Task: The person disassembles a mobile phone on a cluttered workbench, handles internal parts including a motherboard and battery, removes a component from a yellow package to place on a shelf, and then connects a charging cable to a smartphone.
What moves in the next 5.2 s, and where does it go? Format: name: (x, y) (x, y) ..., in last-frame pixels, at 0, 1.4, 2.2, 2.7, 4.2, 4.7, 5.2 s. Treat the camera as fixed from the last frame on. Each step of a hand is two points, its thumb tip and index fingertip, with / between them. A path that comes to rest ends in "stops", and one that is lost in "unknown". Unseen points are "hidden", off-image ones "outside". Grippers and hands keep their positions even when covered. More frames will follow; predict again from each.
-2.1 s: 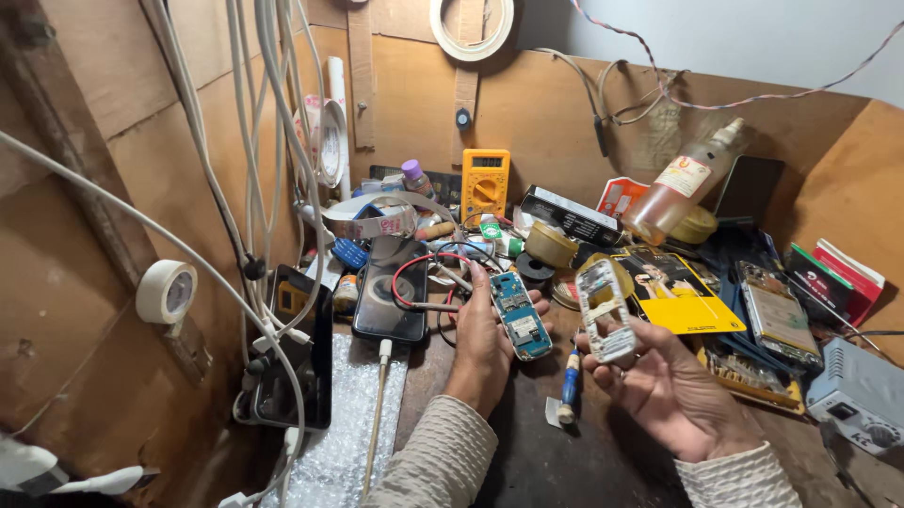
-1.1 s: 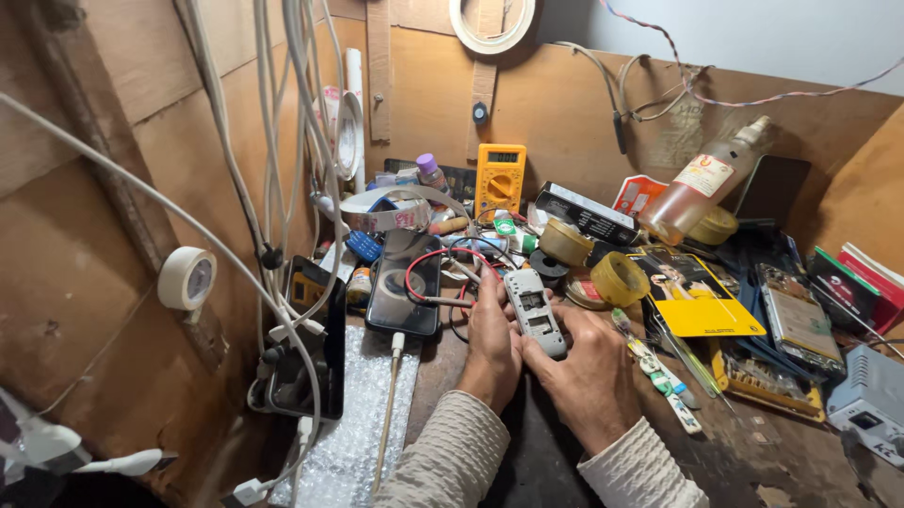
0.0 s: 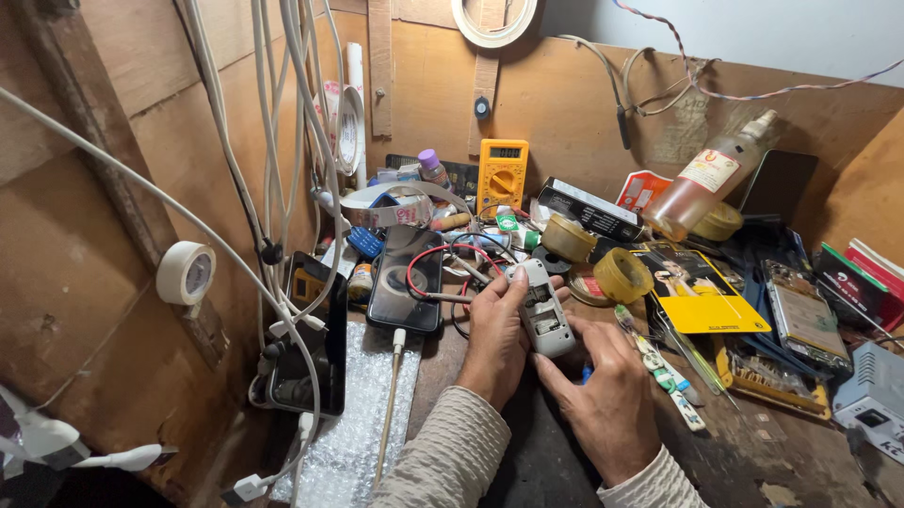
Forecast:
phone body with blue circuit board: (537, 310) (541, 308) (561, 294) (587, 283) (563, 307) (575, 295) (573, 303)
gray phone rear housing: (541, 308) (544, 308) (560, 300) (588, 290) (564, 309) (573, 301) (572, 307)
left hand: (517, 271)/(539, 268) (541, 280)/(542, 259) (560, 291)/(564, 276) (566, 295)/(569, 275) (548, 295)/(548, 280) (567, 297)/(570, 270) (551, 297)/(560, 285)
right hand: (538, 358)/(566, 320) (567, 332)/(586, 311) (568, 294)/(573, 280) (625, 284)/(627, 272) (578, 303)/(581, 298) (590, 294)/(593, 280) (574, 305)/(581, 284)

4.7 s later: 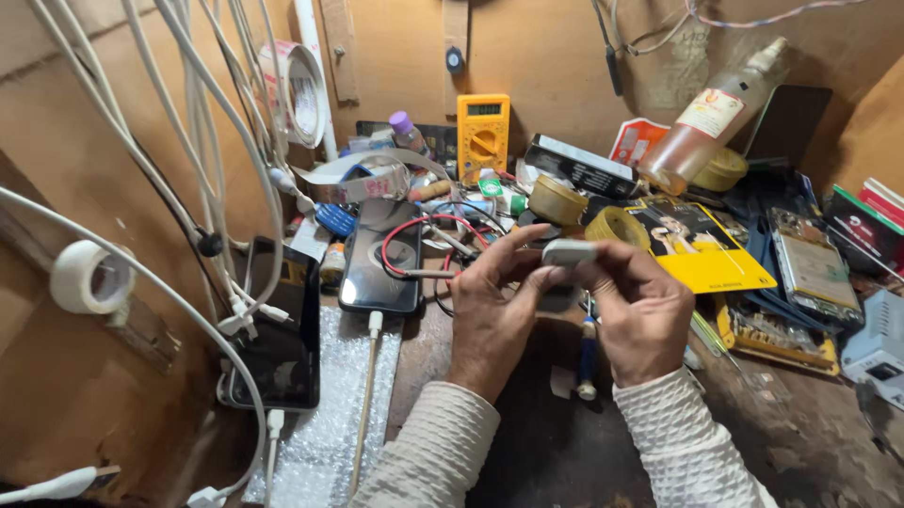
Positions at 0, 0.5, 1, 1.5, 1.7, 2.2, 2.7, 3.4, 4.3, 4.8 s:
phone body with blue circuit board: (564, 265) (563, 274) (561, 274) (552, 286) (554, 290) (551, 286) (523, 267) (517, 287) (547, 314) (632, 316)
gray phone rear housing: (562, 272) (561, 278) (561, 277) (552, 289) (554, 293) (553, 281) (523, 264) (517, 284) (547, 311) (633, 314)
small phone battery: (608, 316) (608, 316) (608, 316) (608, 316) (608, 316) (608, 316) (608, 316) (608, 316) (614, 330) (668, 329)
left hand: (554, 269)/(555, 238) (538, 270)/(547, 254) (524, 276)/(537, 262) (531, 287)/(548, 273) (535, 285)/(546, 276) (521, 256)/(525, 245) (494, 253)/(499, 245) (525, 268)/(514, 277) (552, 299)/(523, 251) (620, 325)/(578, 257)
right hand: (581, 263)/(585, 245) (564, 275)/(571, 251) (573, 280)/(577, 270) (562, 295)/(566, 285) (567, 295)/(573, 286) (588, 280)/(577, 266) (626, 263)/(613, 258) (567, 409)/(578, 366) (599, 341)/(635, 329) (665, 336)/(687, 339)

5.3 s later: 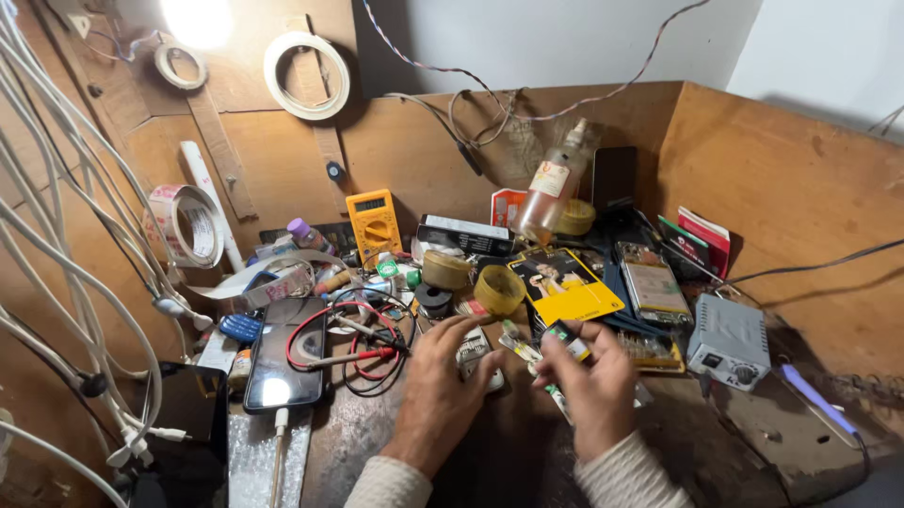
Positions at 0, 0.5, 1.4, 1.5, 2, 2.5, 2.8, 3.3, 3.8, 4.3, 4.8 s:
small phone battery: (568, 343) (650, 324) (643, 332) (644, 330) (636, 333) (638, 338) (638, 340) (645, 339) (650, 344) (588, 383) hidden
yellow and black battery package card: (564, 285) (598, 276) (580, 270) (582, 276) (579, 286) (579, 275) (574, 271) (580, 263) (587, 293) (513, 405) (455, 433)
clear plastic blister cover: hidden hidden hidden hidden hidden hidden hidden hidden hidden (522, 344) (457, 354)
left hand: (500, 356)/(481, 317) (621, 283)/(582, 246) (585, 296)/(582, 269) (577, 310)/(585, 282) (577, 323)/(573, 279) (581, 292)/(582, 264) (572, 288)/(561, 266) (581, 273)/(574, 269) (589, 313)/(591, 297) (529, 448)/(534, 384) (481, 397)/(434, 383)
right hand: (550, 336)/(560, 326) (638, 324)/(647, 313) (630, 320)/(634, 317) (631, 320)/(634, 316) (626, 320)/(630, 316) (623, 320)/(626, 319) (624, 323)/(630, 320) (631, 325)/(636, 321) (634, 329)/(634, 325) (584, 336)/(564, 351) (484, 370)/(473, 380)

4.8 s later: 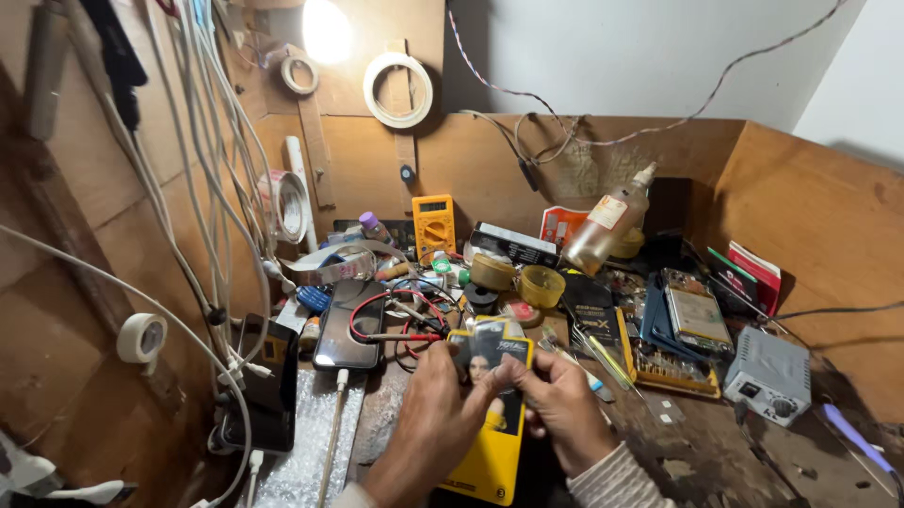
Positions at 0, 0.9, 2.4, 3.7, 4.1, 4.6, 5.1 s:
small phone battery: hidden hidden (560, 378) (499, 357) (494, 355) (534, 355) (549, 349)
yellow and black battery package card: (483, 413) (467, 427) (467, 404) (467, 404) (467, 404) (474, 395) (444, 326)
clear plastic blister cover: (493, 343) (484, 355) (462, 361) (484, 356) (486, 353) (538, 349) (556, 345)
left hand: (510, 378)/(470, 366) (497, 370)/(471, 347) (458, 350)/(456, 328) (482, 359)/(477, 341) (484, 364)/(476, 339) (463, 362)/(436, 336) (435, 312)/(439, 305)
right hand: (515, 362)/(504, 370) (487, 388)/(487, 378) (541, 371)/(547, 351) (516, 342)/(506, 337) (520, 350)/(515, 341) (548, 353)/(551, 348) (566, 349)/(568, 345)

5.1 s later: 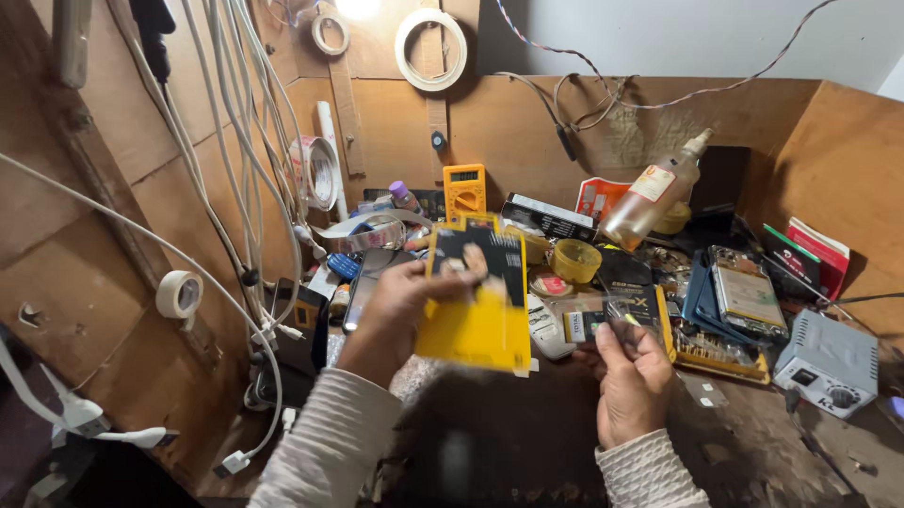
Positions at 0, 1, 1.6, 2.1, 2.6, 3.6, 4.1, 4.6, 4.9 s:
small phone battery: (585, 326) (552, 294) (519, 283) (503, 300) (494, 333) (504, 309) (512, 306) (527, 306) (532, 311)
yellow and black battery package card: (475, 296) (501, 326) (507, 331) (508, 325) (499, 320) (497, 303) (503, 300) (520, 295) (527, 297)
clear plastic blister cover: (592, 322) (555, 286) (519, 279) (501, 298) (492, 331) (504, 307) (511, 302) (526, 302) (531, 307)
left hand: (466, 281)/(470, 274) (439, 260)/(517, 277) (453, 262)/(536, 286) (458, 261)/(516, 274) (443, 261)/(504, 268) (443, 249)/(513, 260) (471, 252)/(520, 263) (493, 273)/(514, 272) (508, 299)/(511, 275)
right hand: (603, 327)/(605, 323) (579, 294)/(586, 274) (528, 273)/(523, 243) (513, 291)/(514, 257) (496, 330)/(492, 294) (483, 354)/(536, 285) (484, 358)/(530, 284) (492, 342)/(549, 286) (493, 349)/(558, 290)

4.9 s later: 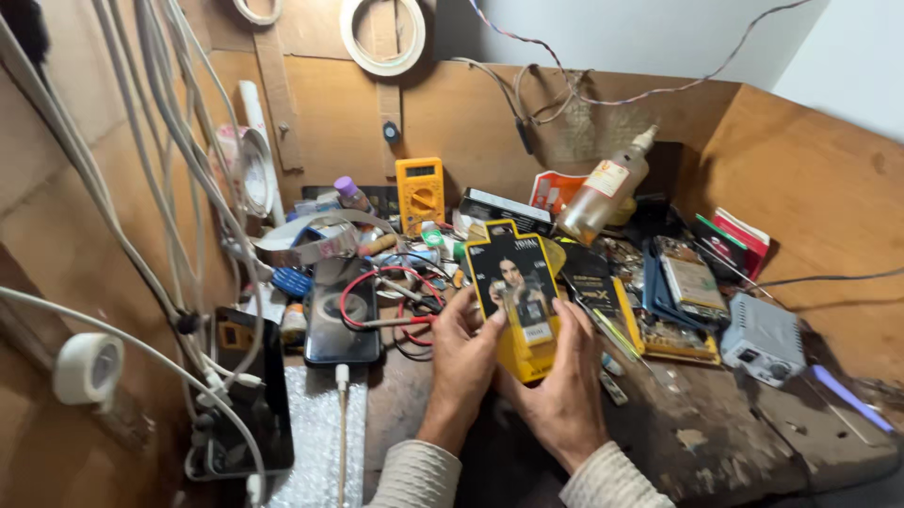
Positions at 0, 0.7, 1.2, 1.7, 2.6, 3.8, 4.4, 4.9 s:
small phone battery: (533, 320) outside hidden hidden hidden hidden hidden hidden
yellow and black battery package card: (517, 301) outside hidden hidden hidden hidden hidden hidden
clear plastic blister cover: (531, 316) outside hidden hidden hidden hidden hidden hidden
left hand: (505, 309)/(503, 281) (894, 283)/(823, 170) unknown
right hand: (496, 363)/(561, 298) (770, 420)/outside unknown

